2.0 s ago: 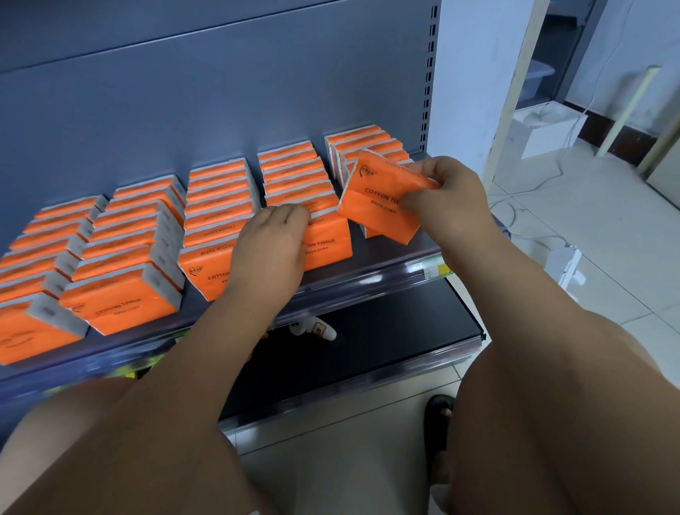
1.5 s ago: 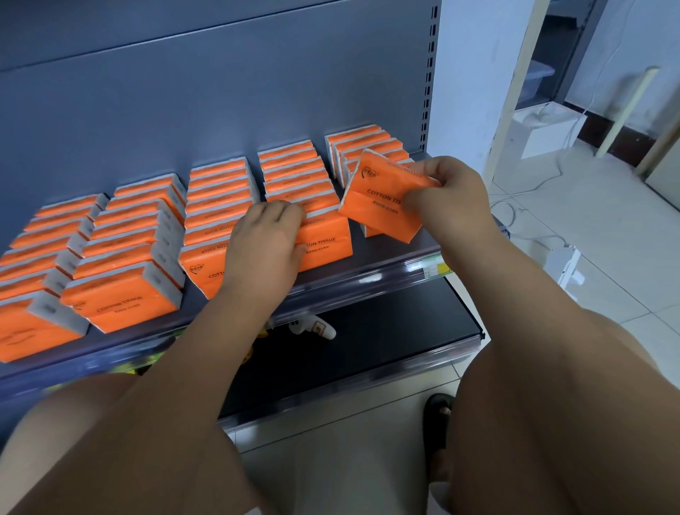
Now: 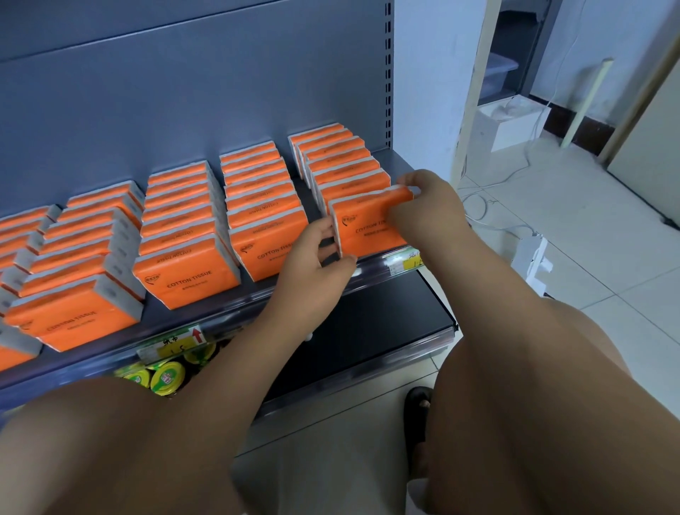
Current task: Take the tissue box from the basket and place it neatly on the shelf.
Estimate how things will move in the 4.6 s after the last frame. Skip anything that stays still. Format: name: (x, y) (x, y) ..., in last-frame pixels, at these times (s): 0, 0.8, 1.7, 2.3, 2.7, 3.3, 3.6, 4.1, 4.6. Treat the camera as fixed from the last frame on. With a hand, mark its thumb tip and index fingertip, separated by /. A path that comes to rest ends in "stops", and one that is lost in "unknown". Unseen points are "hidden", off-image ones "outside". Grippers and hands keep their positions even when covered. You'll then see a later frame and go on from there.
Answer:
orange tissue pack: (372, 221) (362, 214) (353, 211) stops
left hand: (348, 257)/(344, 218) (346, 244)/(342, 217) (304, 254)/(283, 214) outside outside outside outside outside outside
right hand: (405, 204)/(395, 180) (390, 211)/(384, 208) (317, 210)/(327, 200) outside outside outside outside outside outside

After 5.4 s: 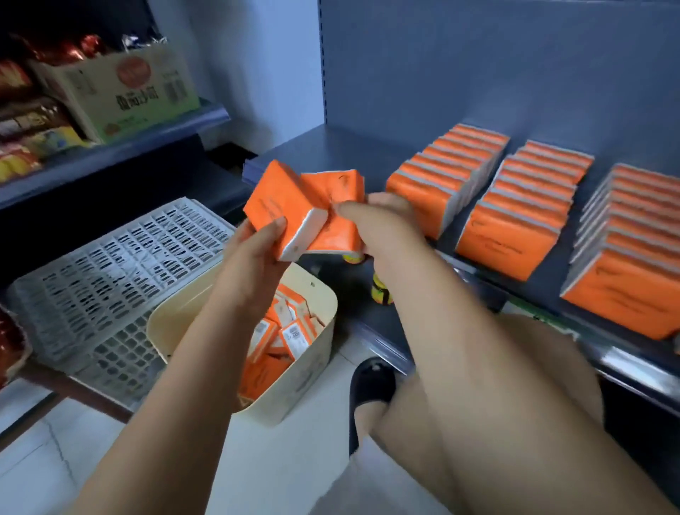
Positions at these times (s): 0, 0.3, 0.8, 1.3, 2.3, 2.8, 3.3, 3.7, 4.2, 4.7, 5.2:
orange tissue pack: (285, 210) (449, 171) outside outside outside outside outside outside outside outside outside
orange tissue pack: (335, 210) (526, 190) outside outside outside outside outside outside stops
left hand: (286, 226)/(285, 218) (435, 206)/(432, 166) outside outside outside outside outside outside outside outside outside
right hand: (330, 206)/(340, 216) (530, 197)/(524, 188) outside outside outside outside outside outside outside outside outside

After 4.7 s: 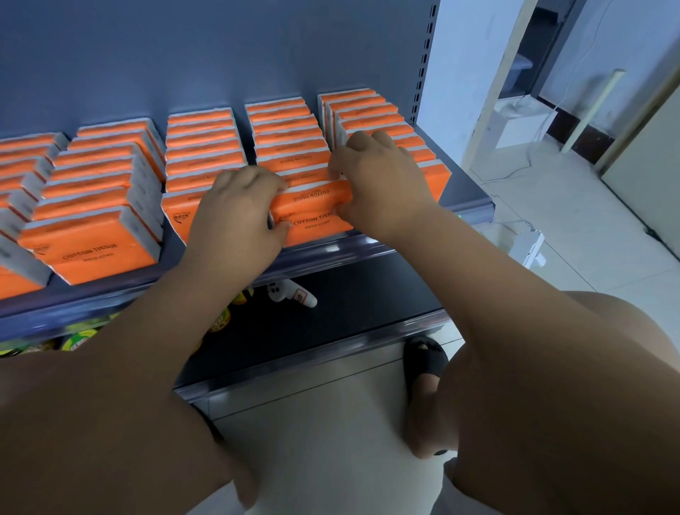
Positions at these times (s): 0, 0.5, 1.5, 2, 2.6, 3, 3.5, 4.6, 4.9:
orange tissue pack: hidden hidden hidden hidden hidden hidden outside outside (70, 107)
left hand: (282, 226)/(278, 185) (272, 219)/(272, 183) (284, 203)/(262, 152) outside outside outside outside outside outside
right hand: (346, 195)/(337, 166) (347, 196)/(333, 174) (305, 197)/(301, 157) outside outside outside outside/(1, 472) outside (106, 114)/(106, 86)

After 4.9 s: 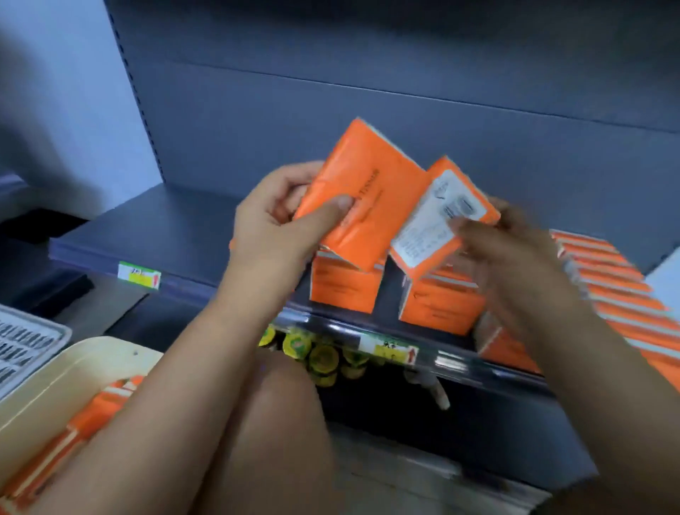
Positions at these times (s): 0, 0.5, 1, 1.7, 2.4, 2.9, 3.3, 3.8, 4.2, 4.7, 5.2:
orange tissue pack: (359, 194) (411, 202) (415, 226) (390, 249) (369, 268) (353, 278) (350, 290) (344, 290) (337, 290) stops
orange tissue pack: (442, 219) (514, 229) (491, 258) (477, 286) (444, 313) (435, 315) (462, 322) stops
left hand: (344, 209)/(332, 182) (398, 217)/(400, 217) (394, 212)/(408, 211) (375, 234)/(380, 226) (361, 259)/(369, 239) (344, 274)/(357, 248) (339, 289)/(357, 261) (309, 293)/(336, 263) (300, 293)/(318, 273) (296, 288)/(317, 261) (312, 283)/(317, 251)
right hand: (453, 226)/(457, 206) (491, 256)/(504, 221) (479, 266)/(471, 247) (469, 279)/(478, 241) (444, 313)/(427, 274) (447, 321)/(430, 288) (404, 302)/(406, 254) (370, 297)/(376, 273) (370, 295)/(374, 278) (369, 295)/(374, 276) (364, 289)/(369, 271)

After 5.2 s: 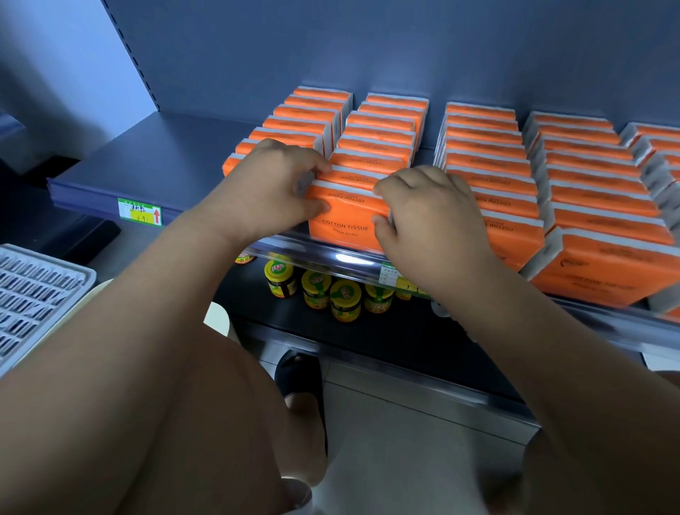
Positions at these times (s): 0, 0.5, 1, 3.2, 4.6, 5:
orange tissue pack: hidden hidden hidden (131, 338) (193, 147) (147, 94)
orange tissue pack: hidden hidden hidden (158, 323) (272, 122) (241, 102)
left hand: (320, 207)/(325, 168) (321, 206)/(327, 174) (319, 180)/(303, 175) (153, 340)/(132, 347) (198, 165)/(216, 170) (195, 138)/(182, 130)
right hand: (381, 210)/(388, 189) (386, 213)/(391, 193) (333, 185)/(346, 145) (164, 327)/(177, 315) (288, 145)/(276, 117) (263, 133)/(266, 107)

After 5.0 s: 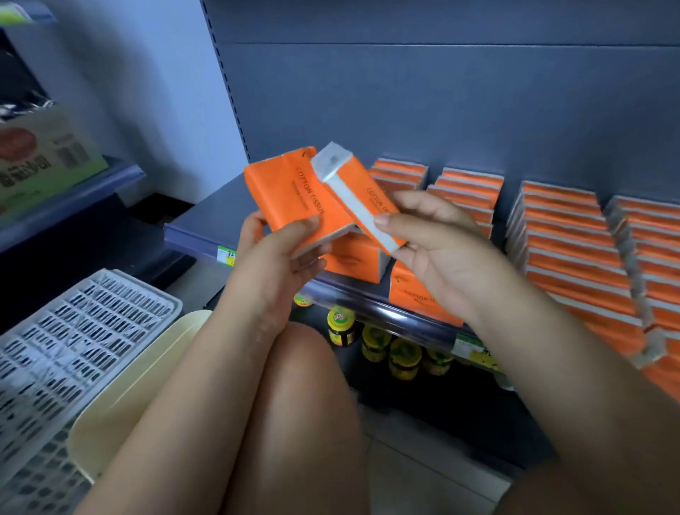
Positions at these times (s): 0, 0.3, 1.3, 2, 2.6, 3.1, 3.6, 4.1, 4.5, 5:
orange tissue pack: (299, 199) (301, 225) (324, 257) (342, 260) (344, 260) (348, 262) (361, 267) stops
orange tissue pack: (359, 198) (362, 202) (390, 201) (395, 201) (401, 201) (408, 199) (423, 182) (463, 164) (444, 120) (410, 133)
left hand: (314, 221)/(300, 210) (316, 229)/(325, 223) (292, 264)/(307, 238) (311, 256)/(311, 237) (312, 254)/(322, 236) (339, 239)/(336, 232) (380, 191)/(384, 180) (440, 177)/(448, 121) (413, 131)/(410, 117) (391, 130)/(391, 134)
right hand: (375, 224)/(377, 200) (369, 238)/(385, 204) (383, 242)/(425, 171) (388, 238)/(430, 172) (397, 235)/(439, 170) (402, 235)/(444, 169) (404, 221)/(463, 152) (479, 181)/(499, 138) (450, 136)/(470, 134) (433, 148)/(438, 132)

